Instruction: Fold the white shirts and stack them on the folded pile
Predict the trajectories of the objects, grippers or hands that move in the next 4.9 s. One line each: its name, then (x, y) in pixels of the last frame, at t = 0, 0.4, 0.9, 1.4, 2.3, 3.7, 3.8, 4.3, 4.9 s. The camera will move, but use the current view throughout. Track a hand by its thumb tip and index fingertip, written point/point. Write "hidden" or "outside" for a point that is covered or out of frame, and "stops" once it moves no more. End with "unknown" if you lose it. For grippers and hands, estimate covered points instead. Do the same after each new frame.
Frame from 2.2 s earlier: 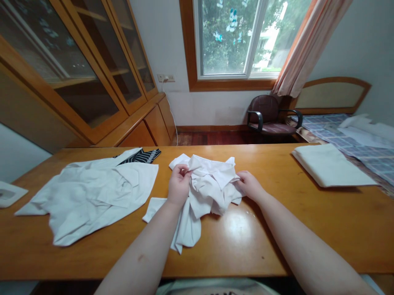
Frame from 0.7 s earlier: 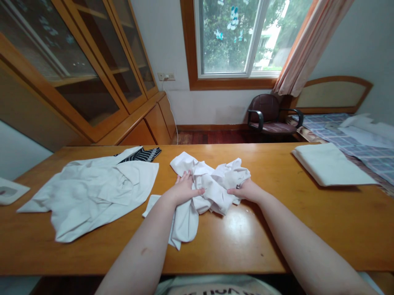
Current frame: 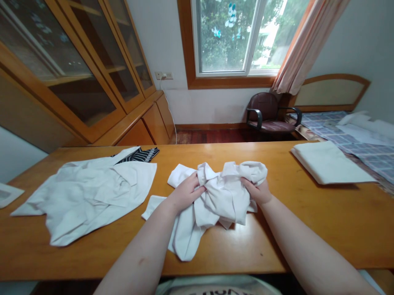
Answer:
white button-up shirt: (215, 195) (214, 181) (211, 183) (213, 182) (216, 174) (218, 163) stops
left hand: (205, 187)/(212, 182) (181, 168)/(171, 157) (186, 168)/(184, 165) (195, 187)/(190, 167) (177, 182)/(174, 183) (198, 189)/(199, 172) (198, 188)/(198, 169) (199, 186)/(196, 177) (184, 167)/(187, 168)
right hand: (242, 178)/(239, 173) (247, 167)/(253, 158) (233, 178)/(233, 174) (230, 182)/(230, 180) (235, 179)/(241, 171) (235, 182)/(233, 185) (234, 181)/(232, 183) (240, 183)/(238, 182) (257, 170)/(254, 169)

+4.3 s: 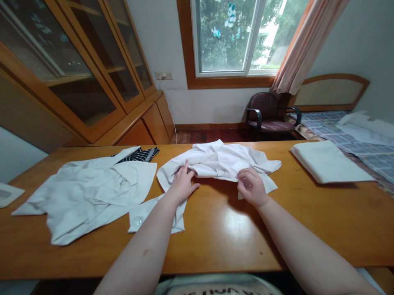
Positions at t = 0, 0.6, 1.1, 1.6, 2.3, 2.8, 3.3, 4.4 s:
white button-up shirt: (218, 163) (218, 164) (218, 167) (217, 170) (218, 182) (216, 188) (216, 188) (212, 184)
left hand: (198, 185)/(196, 176) (184, 167)/(186, 167) (179, 164)/(181, 167) (195, 185)/(200, 175) (200, 190)/(201, 197) (192, 178)/(187, 177) (193, 188)/(183, 176) (187, 169)/(178, 158)
right hand: (239, 182)/(237, 182) (256, 169)/(253, 168) (266, 165)/(263, 162) (231, 184)/(230, 180) (235, 188)/(236, 192) (234, 189)/(237, 182) (232, 189)/(236, 178) (230, 187)/(232, 172)

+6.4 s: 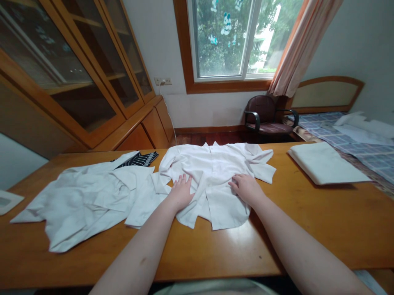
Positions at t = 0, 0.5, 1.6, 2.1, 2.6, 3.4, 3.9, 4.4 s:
left hand: (193, 193)/(190, 178) (191, 182)/(191, 179) (184, 211)/(205, 187) (188, 188)/(187, 192) (180, 198)/(188, 195) (185, 219)/(198, 210) (203, 198)/(209, 186) (212, 216)/(219, 196)
right hand: (230, 183)/(233, 183) (232, 180)/(232, 180) (224, 197)/(226, 199) (226, 202)/(225, 204) (219, 238)/(216, 220) (225, 210)/(222, 210) (223, 196)/(224, 199) (228, 189)/(232, 185)

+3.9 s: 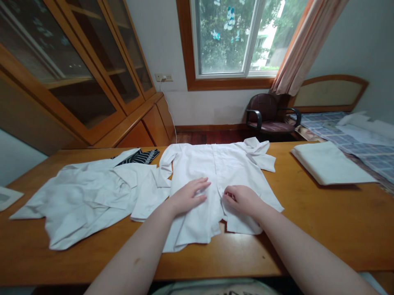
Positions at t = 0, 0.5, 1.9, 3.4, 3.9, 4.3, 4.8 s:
left hand: (206, 197)/(212, 185) (214, 215)/(222, 195) (226, 227)/(225, 231) (213, 248)/(219, 236) (216, 237)/(224, 230) (225, 261)/(238, 250) (200, 222)/(204, 205)
right hand: (226, 195)/(226, 198) (231, 187)/(234, 183) (285, 193)/(284, 199) (241, 237)/(241, 240) (245, 225)/(240, 227) (241, 234)/(235, 237) (251, 220)/(245, 212)

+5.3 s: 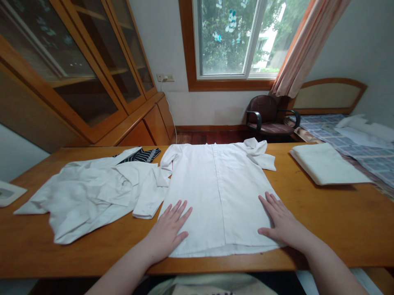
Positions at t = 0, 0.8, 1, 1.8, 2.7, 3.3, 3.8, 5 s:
white button-up shirt: (219, 192) (220, 197) (220, 198) (218, 199) (218, 206) (219, 210) (219, 208) (219, 206)
left hand: (185, 232)/(193, 211) (182, 256)/(191, 221) (190, 222)/(195, 197) (208, 177)/(202, 165) unknown
right hand: (261, 228)/(260, 198) (265, 245)/(263, 207) (255, 214)/(255, 185) (224, 175)/(230, 162) (225, 191)/(231, 175) (226, 198)/(233, 181) (220, 190)/(222, 175) (218, 176)/(216, 171)

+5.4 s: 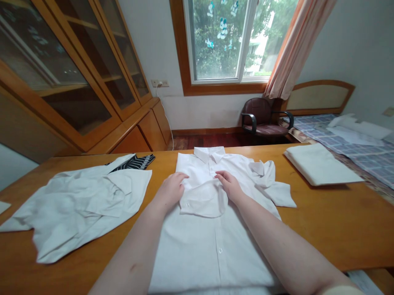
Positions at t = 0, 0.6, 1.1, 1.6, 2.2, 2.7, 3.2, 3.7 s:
left hand: (182, 186)/(189, 178) (164, 192)/(167, 192) (162, 185)/(166, 185) (193, 196)/(186, 177) (167, 184)/(164, 189) (171, 191)/(173, 177) (172, 180)/(172, 177) (172, 180)/(176, 182)
right hand: (218, 175)/(216, 174) (215, 182)/(213, 182) (221, 174)/(222, 182) (215, 181)/(215, 183) (218, 177)/(220, 181) (222, 177)/(225, 182) (217, 185)/(226, 185) (230, 179)/(227, 177)

